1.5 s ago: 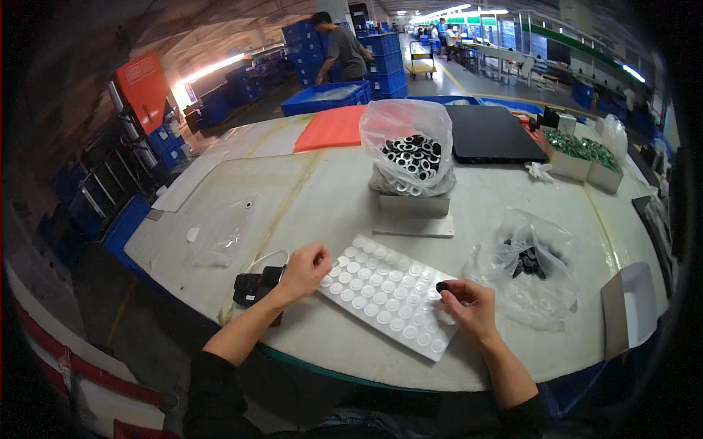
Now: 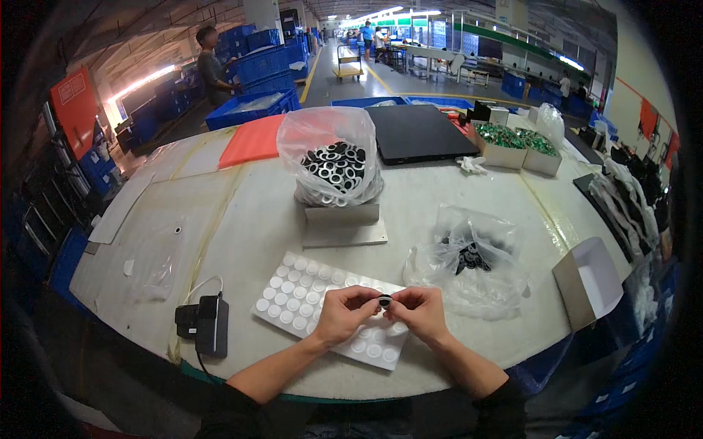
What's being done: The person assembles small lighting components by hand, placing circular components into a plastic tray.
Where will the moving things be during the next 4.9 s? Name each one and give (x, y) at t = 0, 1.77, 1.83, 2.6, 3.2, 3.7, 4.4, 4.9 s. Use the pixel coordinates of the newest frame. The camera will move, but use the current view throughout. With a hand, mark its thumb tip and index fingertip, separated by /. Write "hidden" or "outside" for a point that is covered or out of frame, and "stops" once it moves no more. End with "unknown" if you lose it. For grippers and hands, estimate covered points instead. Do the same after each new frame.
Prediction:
small black round component: (384, 301) (367, 272) (362, 240) hidden hidden hidden hidden hidden
small black round component: hidden hidden hidden (440, 258) (402, 284) (383, 292) (385, 297) (390, 302)
white adhesive ring: hidden hidden hidden hidden hidden (371, 287) (385, 295) (390, 302)
left hand: (377, 303)/(381, 295) (356, 270)/(358, 262) (351, 241)/(353, 233) (292, 291)/(289, 284) (281, 298)/(276, 294) (366, 291)/(364, 286) (379, 299)/(380, 293) (381, 304)/(389, 298)
right hand: (390, 303)/(387, 301) (462, 273)/(465, 268) (465, 273)/(468, 269) (448, 261)/(448, 255) (407, 284)/(405, 278) (392, 296)/(390, 294) (394, 299)/(389, 296) (394, 303)/(393, 306)

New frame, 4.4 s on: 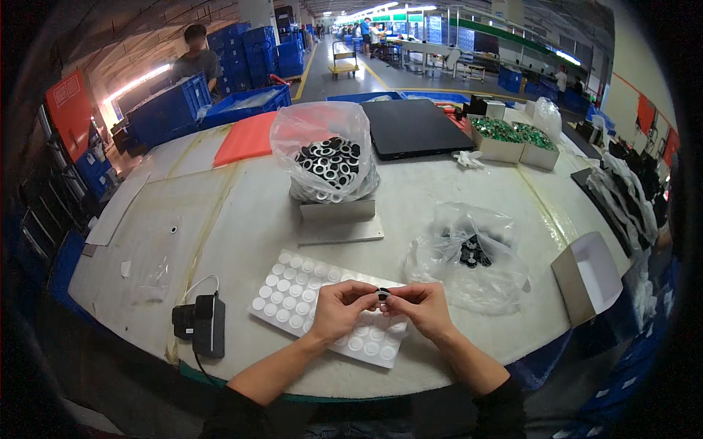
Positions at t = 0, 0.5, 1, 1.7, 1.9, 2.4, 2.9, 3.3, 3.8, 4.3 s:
small black round component: (382, 294) (387, 299) (380, 312) (374, 290) (359, 282) hidden hidden hidden hidden hidden
small black round component: hidden hidden hidden hidden (453, 249) (418, 271) (400, 281) (395, 285) (387, 289) (389, 290)
white adhesive ring: (382, 292) (387, 299) (382, 295) (374, 290) (359, 282) hidden hidden hidden hidden hidden
white adhesive ring: hidden hidden hidden hidden hidden hidden hidden hidden (327, 277) (386, 288)
left hand: (377, 297)/(377, 291) (378, 302)/(386, 295) (373, 313)/(385, 301) (367, 291)/(368, 286) (353, 282)/(355, 276) (333, 145)/(332, 143) (291, 284)/(288, 279) (290, 290)/(286, 285) (320, 278)/(318, 275) (384, 295)/(384, 290)
right hand: (391, 297)/(386, 293) (391, 300)/(390, 303) (387, 304)/(390, 309) (489, 259)/(496, 257) (454, 254)/(461, 253) (415, 275)/(422, 272) (403, 284)/(405, 276) (398, 289)/(400, 283) (393, 293)/(389, 289) (394, 293)/(386, 289)

